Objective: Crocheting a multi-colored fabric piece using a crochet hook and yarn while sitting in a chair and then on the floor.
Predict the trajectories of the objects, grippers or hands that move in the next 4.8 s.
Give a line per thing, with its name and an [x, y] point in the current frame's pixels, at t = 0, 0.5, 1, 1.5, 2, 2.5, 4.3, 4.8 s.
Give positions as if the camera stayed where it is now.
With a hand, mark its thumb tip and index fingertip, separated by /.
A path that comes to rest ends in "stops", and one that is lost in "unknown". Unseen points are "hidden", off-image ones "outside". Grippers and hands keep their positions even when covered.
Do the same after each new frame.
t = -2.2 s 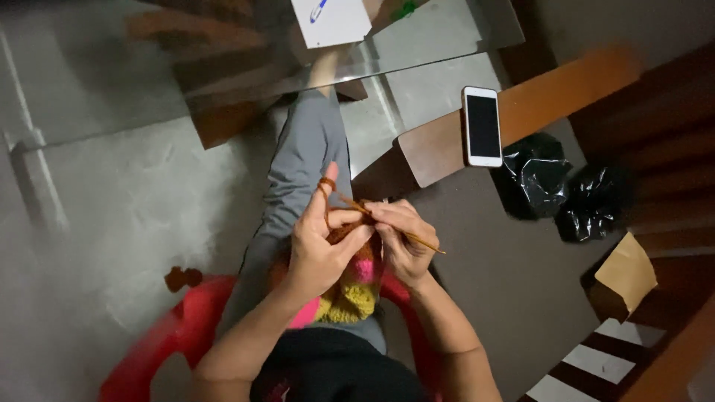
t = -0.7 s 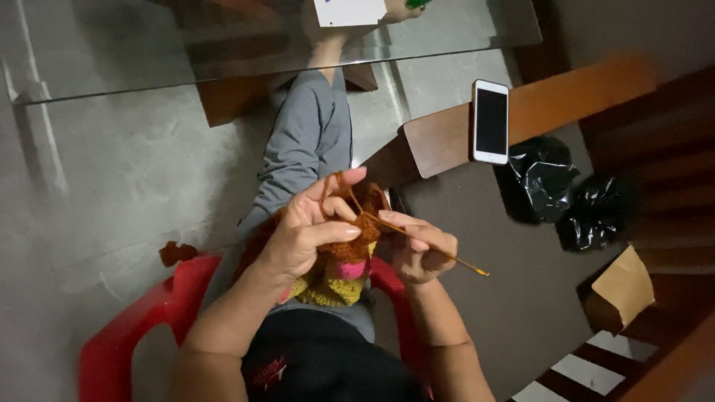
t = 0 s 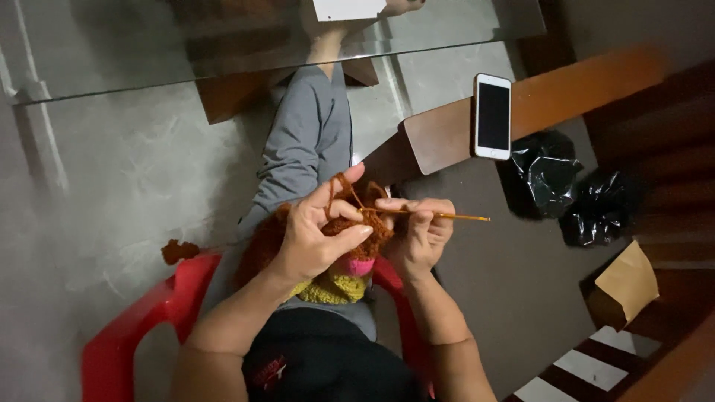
golden crochet hook: [426, 214] [426, 219] [403, 209] [409, 187] [399, 188] [390, 198] hidden hidden
left hand: [363, 235]/[364, 221] [357, 230]/[367, 174] [375, 229]/[362, 165] [326, 208]/[331, 198] [345, 217]/[347, 155] [369, 212]/[353, 152] [231, 218]/[241, 219] unknown
right hand: [435, 215]/[416, 212] [437, 220]/[417, 218] [404, 207]/[390, 207] [413, 179]/[403, 187] [396, 183]/[388, 190] [380, 191]/[375, 196] unknown

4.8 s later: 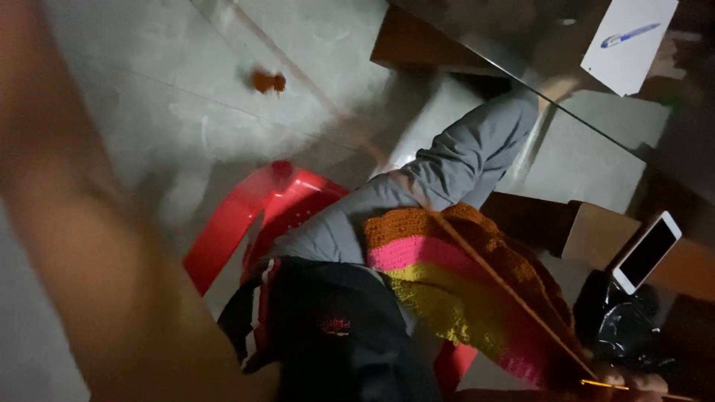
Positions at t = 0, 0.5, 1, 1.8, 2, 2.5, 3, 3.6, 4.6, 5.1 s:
golden crochet hook: hidden [620, 353] [531, 288] [522, 287] [527, 292] [540, 302] [549, 299] [562, 322] [514, 322] [560, 353]
brown, pink and yellow crocheted fabric: hidden [473, 287] [447, 279] [442, 272] [442, 271] [463, 270] [462, 273] [477, 277] [469, 278] [477, 282]

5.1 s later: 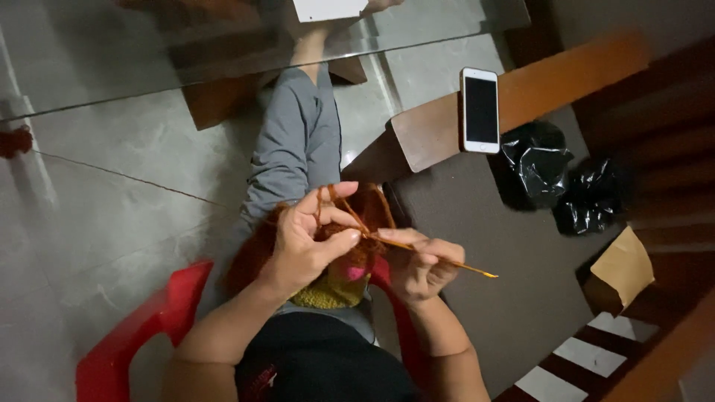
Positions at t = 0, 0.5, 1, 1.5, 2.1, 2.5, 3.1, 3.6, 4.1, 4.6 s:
golden crochet hook: [430, 256] [379, 239] [431, 249] [399, 249] [426, 252] [419, 251] [425, 262] [422, 263] [417, 246] [415, 234]
brown, pink and yellow crocheted fabric: [324, 255] [316, 253] [321, 252] [313, 251] [322, 254] [314, 248] [319, 248] [314, 247] stops
left hand: [364, 241]/[357, 189] [363, 236]/[347, 180] [356, 238]/[355, 194] [365, 236]/[352, 187] [351, 242]/[358, 194] [360, 248]/[359, 238] [351, 246]/[357, 204] [359, 247]/[358, 198] [367, 250]/[364, 245] [373, 239]/[364, 207]
right hand: [430, 263]/[417, 253] [364, 235]/[371, 230] [440, 252]/[421, 249] [376, 236]/[374, 228] [426, 251]/[415, 243] [411, 253]/[404, 242] [421, 262]/[414, 255] [417, 266]/[409, 254] [420, 247]/[408, 239] [419, 240]/[410, 231]

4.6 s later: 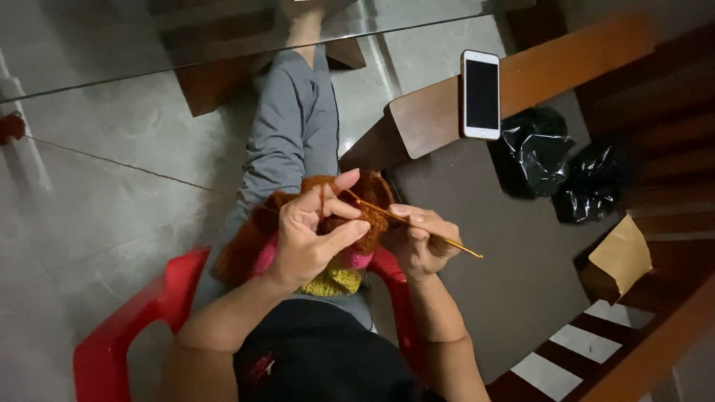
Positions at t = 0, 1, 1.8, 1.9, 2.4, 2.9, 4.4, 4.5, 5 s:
golden crochet hook: [419, 228] [437, 220] [428, 224] [427, 225] [424, 225] [411, 224] [414, 218] stops
left hand: [377, 232]/[368, 200] [362, 221]/[359, 189] [361, 219]/[363, 200] [361, 219]/[364, 200] [360, 221]/[362, 203] [359, 220]/[327, 146] [337, 193]/[287, 136] stops
right hand: [422, 234]/[413, 224] [437, 220]/[426, 217] [424, 221]/[415, 220] [423, 222]/[415, 221] [420, 224]/[409, 222] [413, 224]/[398, 214] [420, 217]/[402, 216] stops

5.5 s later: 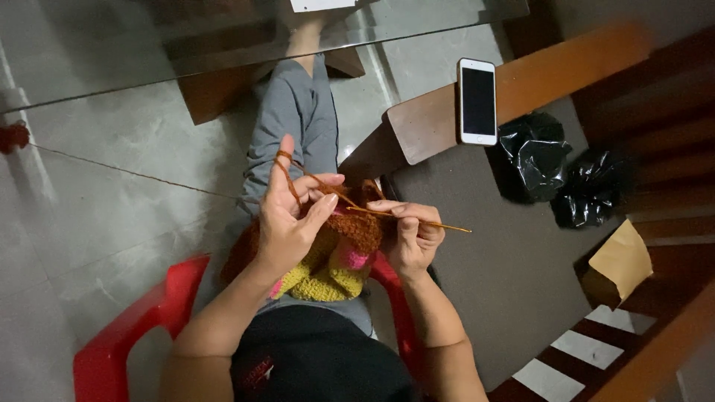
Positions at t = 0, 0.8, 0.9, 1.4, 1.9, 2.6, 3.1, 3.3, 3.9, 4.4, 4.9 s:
golden crochet hook: [409, 219] [405, 222] [395, 220] [336, 179] [341, 173] [340, 172] [337, 173] [338, 173] [344, 187] [373, 215] [380, 209]
left hand: [333, 196]/[285, 139] [347, 214]/[325, 152] [340, 213]/[327, 157] [311, 189]/[313, 158] [305, 178]/[310, 153] [302, 177]/[310, 153] [305, 178]/[311, 152] [304, 179]/[310, 153] [318, 187]/[314, 145] [327, 211]/[317, 147] [342, 209]/[312, 132]
right hand: [415, 219]/[398, 217] [387, 218]/[375, 216] [372, 217]/[364, 212] [341, 174]/[339, 171] [333, 175]/[332, 177] [325, 182]/[330, 191] [323, 183]/[328, 193] [324, 183]/[327, 190] [332, 184]/[331, 188] [355, 229]/[346, 186] [367, 208]/[370, 202]

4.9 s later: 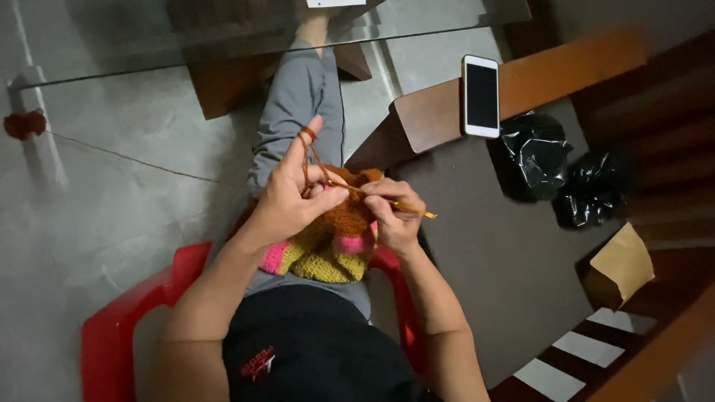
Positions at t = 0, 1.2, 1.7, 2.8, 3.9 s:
golden crochet hook: [380, 199] [406, 199] [407, 207] [416, 198] [397, 223]
left hand: [343, 195]/[316, 121] [364, 221]/[342, 136] [359, 215]/[353, 162] [354, 213]/[352, 175] [341, 204]/[342, 176]
right hand: [367, 197]/[370, 192] [397, 195]/[392, 195] [402, 205]/[389, 198] [411, 195]/[400, 198] [374, 211]/[363, 207]

